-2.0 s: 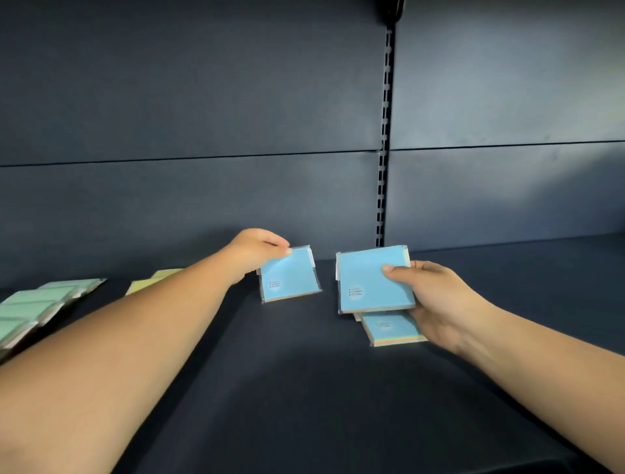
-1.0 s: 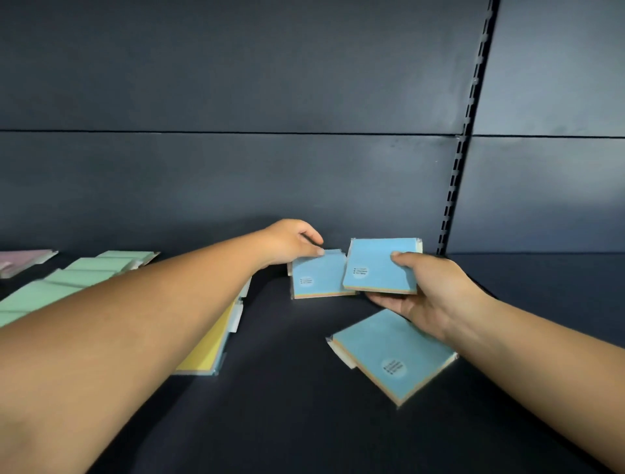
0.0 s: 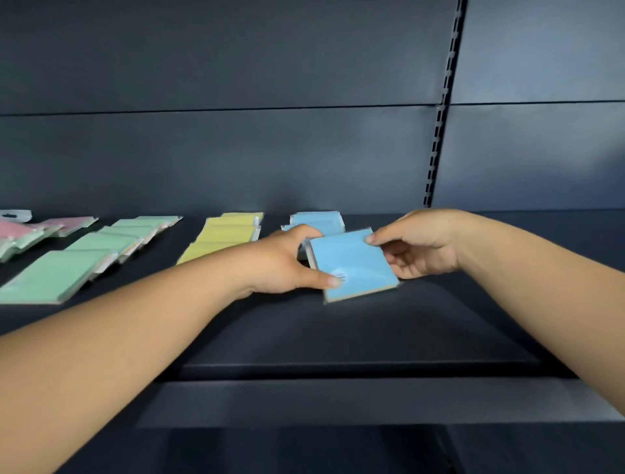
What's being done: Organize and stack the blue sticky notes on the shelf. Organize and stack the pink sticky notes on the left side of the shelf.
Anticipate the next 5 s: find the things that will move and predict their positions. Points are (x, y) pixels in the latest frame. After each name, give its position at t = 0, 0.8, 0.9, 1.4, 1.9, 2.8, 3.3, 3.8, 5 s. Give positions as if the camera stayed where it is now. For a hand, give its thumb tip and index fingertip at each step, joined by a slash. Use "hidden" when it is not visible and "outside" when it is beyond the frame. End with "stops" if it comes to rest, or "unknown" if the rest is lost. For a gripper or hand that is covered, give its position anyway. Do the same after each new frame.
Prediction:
blue sticky note pad: (352, 264) (323, 248) (323, 249) (329, 240) (329, 240) hidden hidden hidden hidden
left hand: (343, 282)/(329, 241) (308, 237)/(292, 206) (300, 234)/(291, 212) unknown
right hand: (363, 247)/(368, 244) (338, 233)/(345, 243) (341, 228)/(346, 232) outside unknown

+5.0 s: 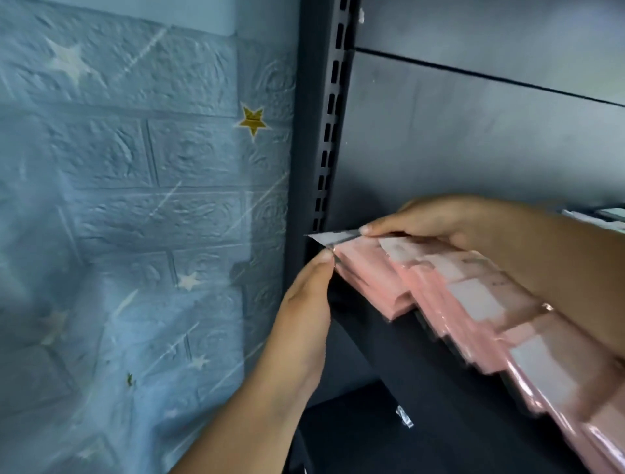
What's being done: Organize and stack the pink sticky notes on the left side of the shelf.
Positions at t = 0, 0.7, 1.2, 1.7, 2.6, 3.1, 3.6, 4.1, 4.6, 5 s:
bunch of pink sticky note packs: (369, 288) (351, 268) (295, 234) (317, 229) (299, 275) (293, 273) (316, 280) (350, 218) (381, 211) (388, 213)
pink sticky note pack: (369, 262) (383, 237) (364, 190) (323, 222) (305, 269) (299, 267) (291, 256) hidden hidden hidden
pink sticky note pack: hidden (408, 290) (408, 290) (408, 290) (417, 293) (377, 184) (354, 254) (361, 219) (385, 217) (392, 216)
left hand: (332, 252)/(340, 244) (316, 251)/(318, 250) (252, 200)/(283, 192) (305, 211)/(313, 191) (279, 256)/(288, 242) (264, 244)/(280, 232) (330, 256)/(332, 227) (364, 245)/(342, 212) (363, 235)/(337, 188) (368, 226)/(363, 219)
right hand: (355, 231)/(371, 250) (389, 209)/(382, 217) (381, 146)/(370, 149) (375, 157)/(368, 187) (386, 264)/(415, 269) (416, 151)/(400, 151) (346, 198)/(350, 193) (364, 218)/(341, 190) (390, 221)/(379, 192) (400, 215)/(394, 206)

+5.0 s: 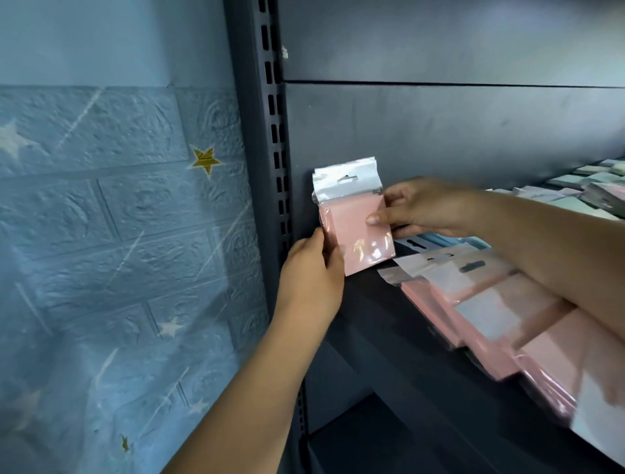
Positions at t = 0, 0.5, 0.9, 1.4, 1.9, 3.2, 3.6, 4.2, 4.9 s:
bunch of pink sticky note packs: (435, 308) (435, 308) (446, 308) (449, 317) (410, 244) (345, 327) (342, 397) (335, 328) (383, 251)
pink sticky note pack: (493, 332) (493, 332) (493, 332) (493, 332) (493, 332) (493, 332) (476, 364) (445, 256) (432, 263)
left hand: (336, 239)/(331, 233) (341, 246)/(312, 216) (449, 316)/(431, 262) (403, 310)/(413, 300) (415, 256)/(408, 239) (310, 290)/(305, 274) (321, 358)/(307, 331) (312, 264)/(333, 265) (407, 260)/(369, 217)
right hand: (364, 223)/(357, 215) (378, 235)/(403, 243) (408, 261)/(424, 279) (393, 263)/(436, 261) (432, 202)/(401, 219) (423, 282)/(457, 298) (430, 303)/(446, 299) (414, 170)/(418, 171) (426, 266)/(409, 248)

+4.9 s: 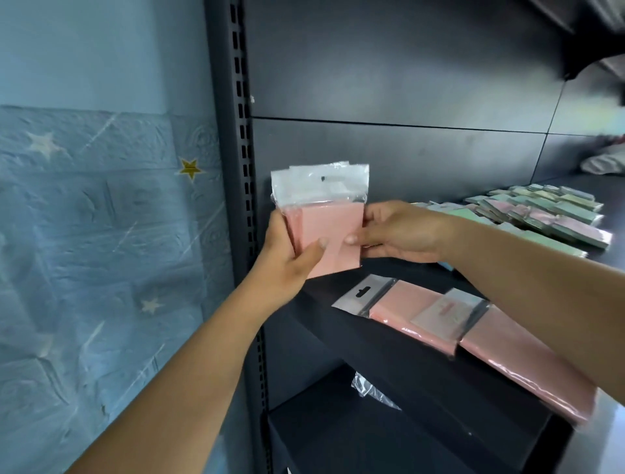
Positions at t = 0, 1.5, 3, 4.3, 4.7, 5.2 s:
pink sticky note pack: (329, 227) (316, 219) (319, 225) (319, 225) hidden hidden
pink sticky note pack: (405, 310) (405, 310) (358, 324) (424, 265) (376, 232) (334, 223)
pink sticky note pack: (518, 354) (518, 354) (444, 267) (400, 266) (359, 235) (324, 227)
left hand: (326, 234)/(302, 206) (303, 229)/(277, 213) (327, 307)/(335, 327) (389, 278)/(396, 303) (340, 249)/(342, 264) (305, 234)/(290, 232)
right hand: (340, 240)/(328, 228) (327, 230)/(316, 223) (461, 266)/(455, 261) (425, 277)/(407, 271) (382, 243)/(375, 246) (338, 231)/(345, 230)

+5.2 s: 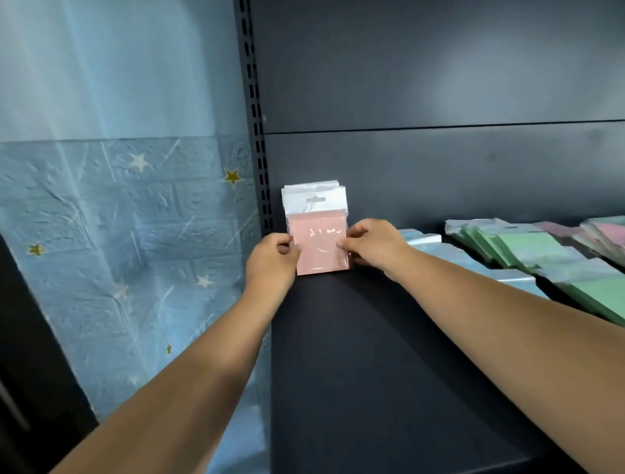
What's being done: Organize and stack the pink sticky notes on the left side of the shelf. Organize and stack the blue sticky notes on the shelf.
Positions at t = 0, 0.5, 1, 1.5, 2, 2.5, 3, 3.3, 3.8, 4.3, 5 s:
pink sticky note pack: (319, 236) (319, 235) (338, 230) stops
blue sticky note pack: (522, 287) (522, 287) (522, 287) (579, 320) (511, 257) (455, 220) (496, 233) (441, 217) (417, 224) (501, 225) (497, 253)
blue sticky note pack: hidden hidden (472, 278) (472, 278) (472, 278) (494, 272) (485, 235) (419, 218) (396, 224) (454, 217) hidden
blue sticky note pack: hidden hidden hidden hidden hidden (549, 277) (549, 277) (549, 277) (563, 259) (612, 213) (549, 258)
left hand: (298, 240)/(291, 236) (302, 238)/(302, 234) (333, 229)/(336, 219) (559, 318)/(457, 315) (436, 262)/(436, 248) (407, 225)/(406, 210) (475, 231)/(460, 217) (404, 214)/(396, 199) (387, 216)/(373, 203) (473, 208)/(449, 204) (457, 268)/(449, 237)
right hand: (334, 241)/(341, 240) (334, 238)/(332, 238) (434, 221)/(444, 229) (485, 286)/(485, 267) (479, 209)/(471, 222) (475, 260)/(464, 219) (464, 220)/(469, 222) (462, 243)/(463, 234) (470, 253)/(480, 256) (468, 218)/(479, 230) (454, 270)/(437, 233)

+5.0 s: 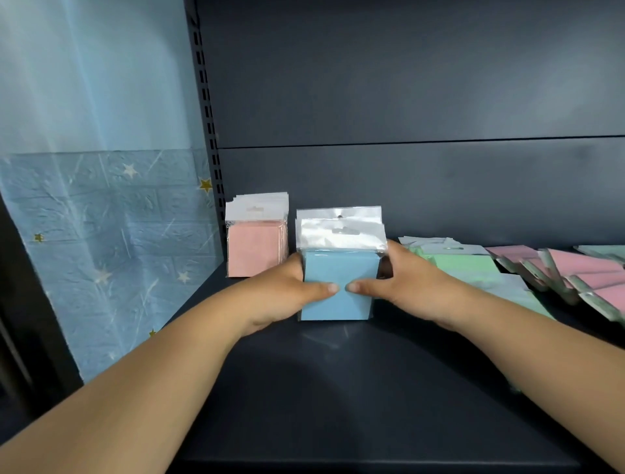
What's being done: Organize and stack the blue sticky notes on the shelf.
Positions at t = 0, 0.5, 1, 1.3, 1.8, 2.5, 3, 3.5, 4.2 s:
blue sticky note pack: (339, 269) (303, 232) (274, 237) (280, 242) (284, 243) (260, 228) (277, 229) (304, 255) (304, 265)
blue sticky note pack: (339, 276) (308, 235) (280, 239) (284, 243) hidden hidden hidden hidden hidden
blue sticky note pack: (348, 283) (348, 283) (352, 277) (379, 229) (297, 234) (259, 221) hidden hidden hidden
blue sticky note pack: hidden (351, 248) (351, 248) (351, 248) (351, 248) (355, 237) (310, 221) (307, 263) (304, 270)
left hand: (341, 283)/(348, 252) (302, 231)/(311, 226) (280, 234)/(282, 230) (286, 233)/(286, 231) (306, 239)/(306, 235) (275, 224)/(271, 219) (284, 208)/(298, 215) (304, 283)/(307, 239) (304, 295)/(303, 254)
right hand: (341, 284)/(344, 247) (364, 230)/(370, 248) (345, 276)/(372, 271) (379, 221)/(389, 224) (322, 208)/(322, 243) (356, 235)/(367, 225) (313, 214)/(309, 209) (314, 273)/(303, 232) (337, 217)/(332, 232)

